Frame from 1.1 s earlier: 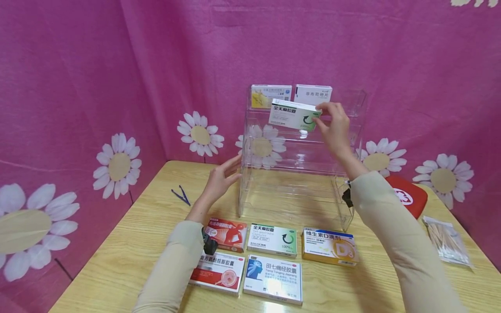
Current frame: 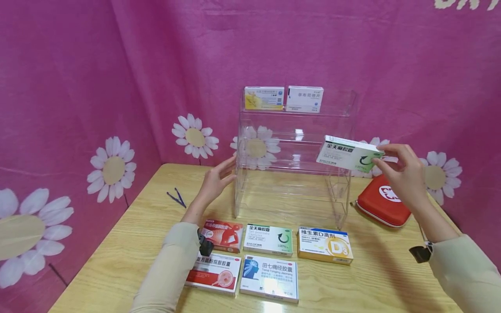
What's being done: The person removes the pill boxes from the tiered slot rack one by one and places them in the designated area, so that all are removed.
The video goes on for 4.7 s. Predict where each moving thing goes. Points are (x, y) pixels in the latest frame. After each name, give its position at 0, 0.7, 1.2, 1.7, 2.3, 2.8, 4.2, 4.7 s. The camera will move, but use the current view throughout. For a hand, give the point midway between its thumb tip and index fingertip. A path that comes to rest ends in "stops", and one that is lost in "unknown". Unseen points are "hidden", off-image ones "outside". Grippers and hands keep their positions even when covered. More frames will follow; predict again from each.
white and green pill box: (348, 156) (378, 211) (387, 237) (385, 249) (383, 250) (379, 252) stops
right hand: (373, 155) (401, 206) (406, 228) (401, 237) (395, 240) (397, 237) (333, 107) (316, 96)

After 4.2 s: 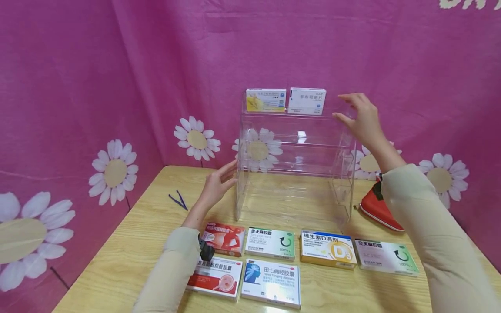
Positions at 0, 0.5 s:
right hand: (336, 109) (318, 98)

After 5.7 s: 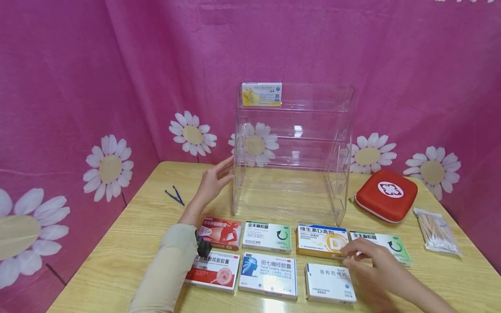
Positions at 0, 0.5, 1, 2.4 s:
right hand: (340, 253) (327, 192) (307, 128) (278, 94)

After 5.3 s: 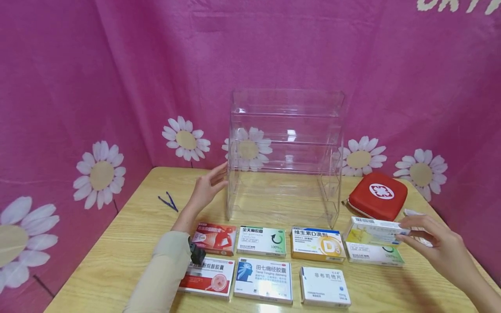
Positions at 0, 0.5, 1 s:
white and yellow pill box: (375, 232) (382, 268) (382, 283)
right hand: (397, 232) (400, 260) (397, 270)

